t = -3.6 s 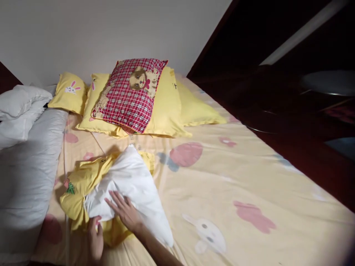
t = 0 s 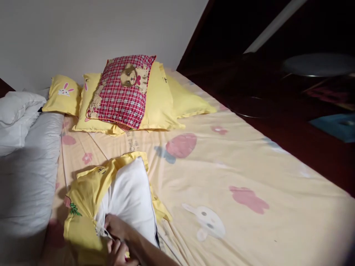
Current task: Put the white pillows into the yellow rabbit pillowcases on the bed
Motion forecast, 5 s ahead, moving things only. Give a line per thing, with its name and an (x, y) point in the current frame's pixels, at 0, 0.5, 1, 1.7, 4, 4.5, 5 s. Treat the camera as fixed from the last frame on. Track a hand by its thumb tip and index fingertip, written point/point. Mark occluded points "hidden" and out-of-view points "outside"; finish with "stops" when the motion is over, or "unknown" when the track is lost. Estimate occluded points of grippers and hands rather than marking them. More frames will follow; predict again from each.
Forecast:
white pillow: (128, 205) (131, 219) (124, 225) (122, 236) hidden (106, 229) (107, 227)
yellow rabbit pillowcase: (92, 201) hidden hidden (108, 198) (105, 200) (108, 201) (94, 194)
right hand: (108, 235)/(105, 240) (137, 184)/(136, 176) (121, 196)/(124, 184) (105, 220)/(102, 212) unknown

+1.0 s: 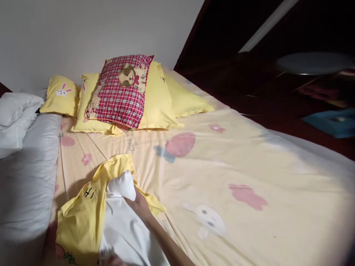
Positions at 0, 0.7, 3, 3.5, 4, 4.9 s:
white pillow: (126, 225) (125, 237) hidden (109, 231) (110, 229) (90, 233)
yellow rabbit pillowcase: hidden (110, 199) (107, 201) (110, 201) (96, 196) (84, 198)
right hand: (123, 196)/(126, 184) (107, 221)/(103, 213) unknown

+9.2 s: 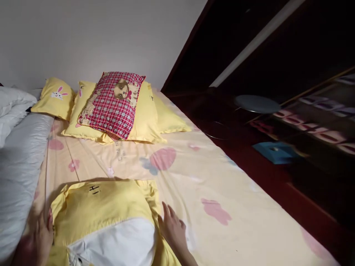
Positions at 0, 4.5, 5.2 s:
white pillow: (111, 238) (104, 225) (106, 219)
yellow rabbit pillowcase: (104, 218) (101, 211) (103, 213)
left hand: (52, 213)/(43, 204) (53, 240)/(52, 226) (93, 215)/(94, 199)

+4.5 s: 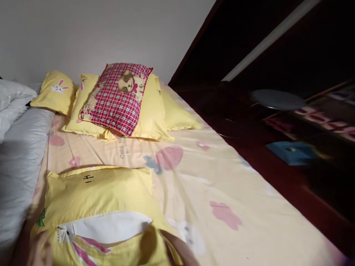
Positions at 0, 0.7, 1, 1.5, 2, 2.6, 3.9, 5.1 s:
white pillow: (105, 227) (107, 222) (104, 210) (106, 217) (105, 234) (111, 242) hidden (105, 229)
yellow rabbit pillowcase: (103, 213) (105, 216) (103, 208) (104, 211) (103, 215) (106, 221) hidden (105, 219)
left hand: (52, 240)/(52, 226) (94, 217)/(95, 200) (88, 202)/(87, 190) (84, 207)/(89, 201) (75, 222)/(88, 214) (79, 230)/(87, 232) unknown

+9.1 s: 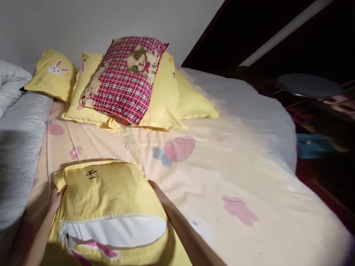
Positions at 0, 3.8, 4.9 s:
white pillow: (111, 228) (110, 206) (110, 206)
yellow rabbit pillowcase: (108, 213) (110, 204) (110, 204)
right hand: (140, 182)/(140, 184) (158, 217)/(162, 202) (158, 204)/(158, 188)

